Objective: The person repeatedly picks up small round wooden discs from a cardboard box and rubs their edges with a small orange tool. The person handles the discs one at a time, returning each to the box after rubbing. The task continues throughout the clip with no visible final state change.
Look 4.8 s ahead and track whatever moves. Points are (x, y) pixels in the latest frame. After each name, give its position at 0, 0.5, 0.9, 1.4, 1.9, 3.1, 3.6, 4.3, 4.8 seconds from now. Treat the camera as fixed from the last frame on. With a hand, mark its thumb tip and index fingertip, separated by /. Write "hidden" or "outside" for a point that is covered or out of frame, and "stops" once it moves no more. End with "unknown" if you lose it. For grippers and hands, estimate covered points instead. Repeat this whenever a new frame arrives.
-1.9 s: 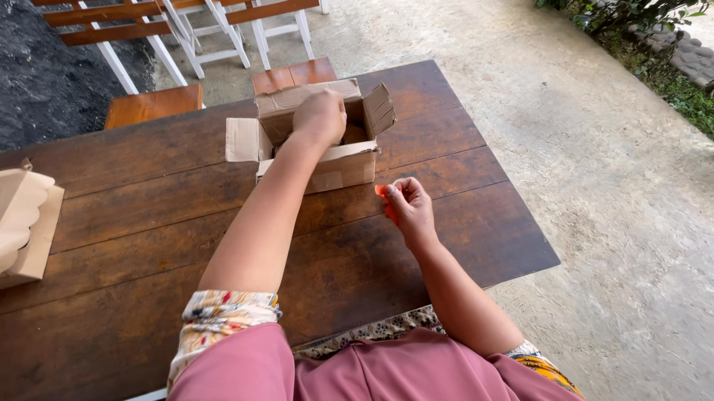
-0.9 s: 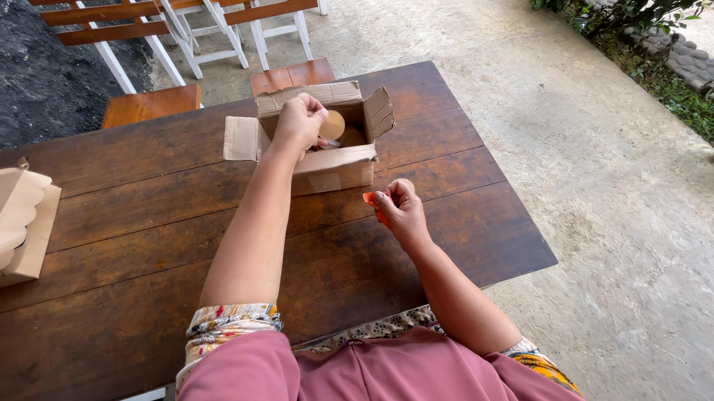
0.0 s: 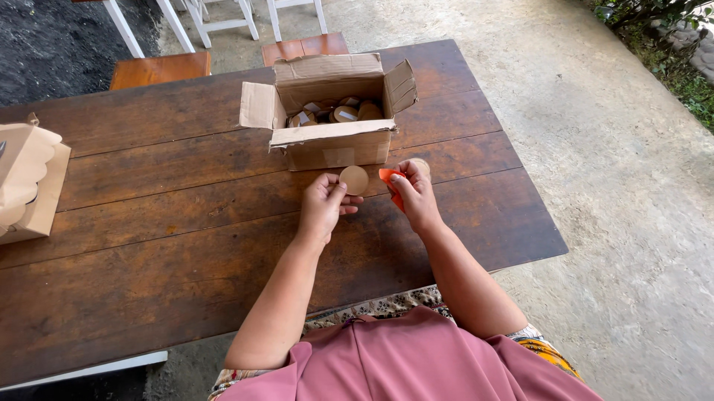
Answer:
small round wooden disc: (354, 180) (360, 186) (361, 187) (362, 188) (364, 187) (366, 191) (370, 197) (369, 196) (368, 190)
small orange sanding tool: (392, 185) (378, 193) (378, 194) (374, 196) (371, 199) (379, 195) (382, 191) (378, 192) (376, 183)
left hand: (343, 183)/(346, 181) (350, 188)/(351, 190) (349, 189)/(350, 191) (352, 191)/(354, 192) (352, 191)/(354, 192) (355, 194)/(358, 195) (359, 199)/(361, 200) (358, 198)/(362, 199) (358, 190)/(360, 192)
right hand: (393, 172)/(395, 175) (379, 190)/(382, 184) (381, 190)/(383, 186) (375, 192)/(379, 190) (367, 197)/(378, 193) (378, 187)/(386, 189) (384, 182)/(393, 184) (381, 186)/(390, 189) (375, 172)/(386, 176)

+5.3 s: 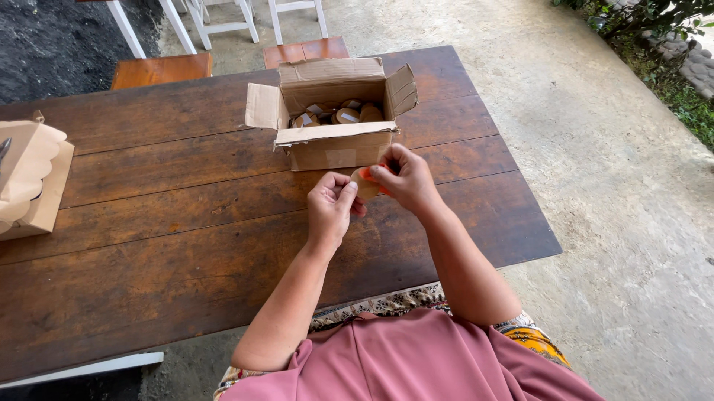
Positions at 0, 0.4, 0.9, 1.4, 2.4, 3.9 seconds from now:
small round wooden disc: (366, 183) (362, 190) (366, 194) (367, 198) (365, 195) (361, 193)
small orange sanding tool: (375, 177) (367, 183) stops
right hand: (373, 168)/(382, 169) (368, 177)/(376, 176) (370, 179)/(378, 180) (369, 182)/(375, 182) (371, 180)/(380, 183) (368, 186)/(377, 186)

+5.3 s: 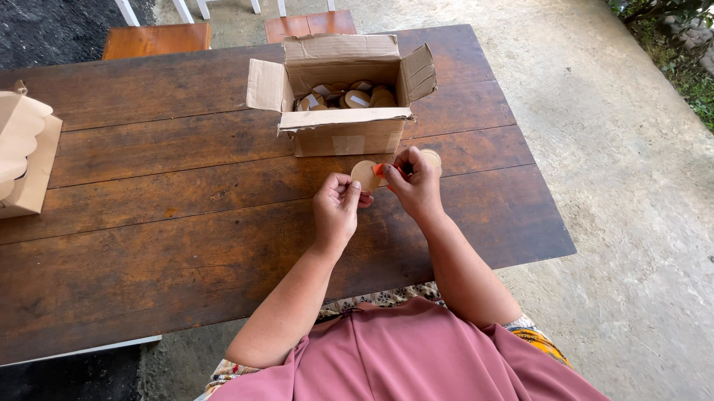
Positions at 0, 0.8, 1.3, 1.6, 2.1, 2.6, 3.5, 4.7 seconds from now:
small round wooden disc: (366, 176) (363, 175) (367, 178) (371, 182) (371, 183) (374, 191) (369, 183) (362, 176)
small orange sanding tool: (383, 172) (367, 189) (370, 186) (382, 170) (377, 176) (373, 185) stops
right hand: (387, 163)/(397, 167) (370, 183)/(381, 179) (380, 176)/(385, 174) (388, 163)/(397, 165) (382, 172)/(390, 172) (376, 181)/(386, 179) stops

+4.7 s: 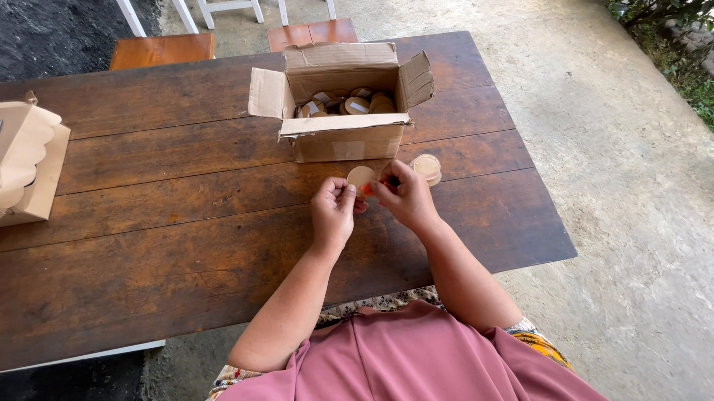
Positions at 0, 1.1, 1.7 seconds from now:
small round wooden disc: (361, 180) (389, 185) (425, 167)
small orange sanding tool: (371, 189) (444, 162) (453, 161)
left hand: (350, 185)/(354, 187) (377, 184)/(378, 184) (416, 164)/(414, 163)
right hand: (374, 187)/(381, 184) (455, 140)/(456, 145) (469, 141)/(469, 145)

